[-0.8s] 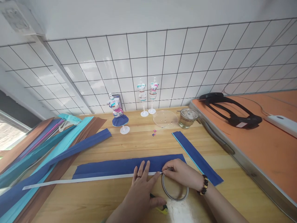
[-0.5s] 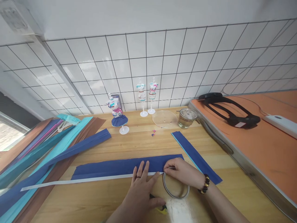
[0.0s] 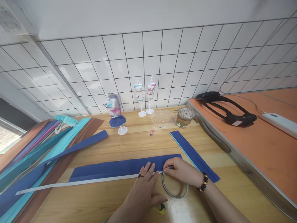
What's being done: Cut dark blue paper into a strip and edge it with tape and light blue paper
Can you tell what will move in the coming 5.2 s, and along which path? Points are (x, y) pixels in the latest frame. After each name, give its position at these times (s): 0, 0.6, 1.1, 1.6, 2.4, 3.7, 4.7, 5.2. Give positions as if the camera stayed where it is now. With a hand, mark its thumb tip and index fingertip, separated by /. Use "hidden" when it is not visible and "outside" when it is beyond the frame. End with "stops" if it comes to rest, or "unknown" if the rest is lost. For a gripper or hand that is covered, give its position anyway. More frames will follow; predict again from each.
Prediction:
roll of white tape: (175, 183) (182, 180) (183, 181) (184, 183) (190, 181) (201, 175) (206, 179) (206, 177)
left hand: (167, 202)/(160, 172) (170, 202)/(161, 172) (172, 199)/(163, 171) (172, 201)/(166, 172) (175, 202)/(169, 171) (183, 198)/(174, 170) (178, 164)/(179, 153) (184, 166)/(183, 147)
right hand: (166, 170)/(165, 175) (171, 168)/(172, 171) (172, 169)/(175, 172) (173, 170)/(176, 172) (177, 167)/(184, 170) (185, 164)/(198, 166) (191, 172)/(194, 174) (195, 174)/(196, 178)

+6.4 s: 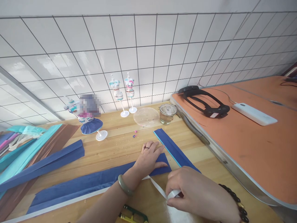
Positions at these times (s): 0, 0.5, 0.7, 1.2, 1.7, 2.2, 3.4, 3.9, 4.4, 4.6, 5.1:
roll of white tape: (177, 195) (175, 203) (175, 203) (173, 209) (178, 185) (181, 186) (174, 198) (179, 190) (184, 182) hidden hidden
right hand: (173, 199)/(176, 208) (171, 209)/(176, 216) (171, 212)/(176, 217) (168, 217)/(175, 220) (173, 187)/(179, 196) (178, 183)/(182, 195) (163, 202)/(169, 220) unknown

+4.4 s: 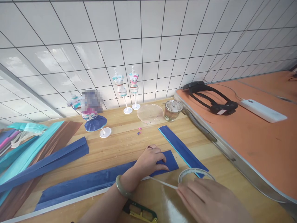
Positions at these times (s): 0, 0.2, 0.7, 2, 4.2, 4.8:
left hand: (171, 173)/(165, 164) (171, 172)/(165, 164) (172, 170)/(165, 163) (171, 167)/(166, 164) (163, 217)/(161, 182) (156, 212)/(158, 180)
right hand: (194, 190)/(188, 198) (199, 181)/(190, 186) (184, 167)/(187, 174) (187, 162)/(186, 169) unknown

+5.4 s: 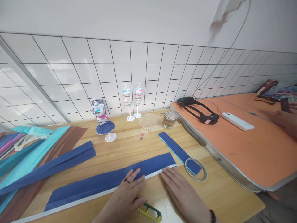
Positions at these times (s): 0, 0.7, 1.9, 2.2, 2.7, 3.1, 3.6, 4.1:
roll of white tape: (196, 169) (199, 167) (198, 166) (198, 165) (200, 161) (201, 161) (206, 150) (205, 158)
short dark blue paper strip with light blue edge: (178, 152) (178, 152) (167, 145) (136, 132) stops
long dark blue paper strip: (115, 179) (115, 179) (115, 179) (115, 179) (115, 179) (121, 173) (121, 173) (119, 175)
left hand: (144, 200)/(150, 181) (144, 195)/(149, 180) (154, 134)/(154, 136) (123, 133)/(128, 131) (172, 162)/(171, 156) (173, 161)/(173, 163) (171, 157)/(172, 160) (169, 163)/(171, 161)
right hand: (171, 185)/(162, 173) (203, 160)/(199, 158) unknown

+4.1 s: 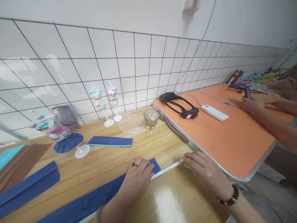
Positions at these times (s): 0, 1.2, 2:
roll of white tape: (187, 163) (181, 165) (176, 165)
left hand: (151, 173)/(154, 169) (171, 201)/(161, 172) (171, 200)/(161, 172)
right hand: (191, 162)/(183, 161) (185, 162)/(177, 158) (179, 155)/(177, 154)

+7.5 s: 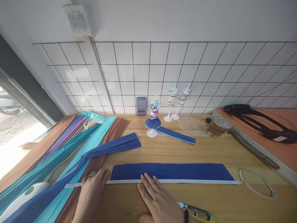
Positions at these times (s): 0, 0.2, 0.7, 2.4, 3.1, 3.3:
left hand: (107, 173)/(108, 173) (106, 172)/(108, 174) (102, 171)/(105, 171) (133, 203)/(138, 175) (135, 200)/(139, 174) (135, 201)/(139, 175)
right hand: (141, 220)/(137, 184) (135, 215)/(134, 179) outside/(107, 187) (202, 197)/(194, 174) (205, 184)/(199, 166) (198, 206)/(188, 178)

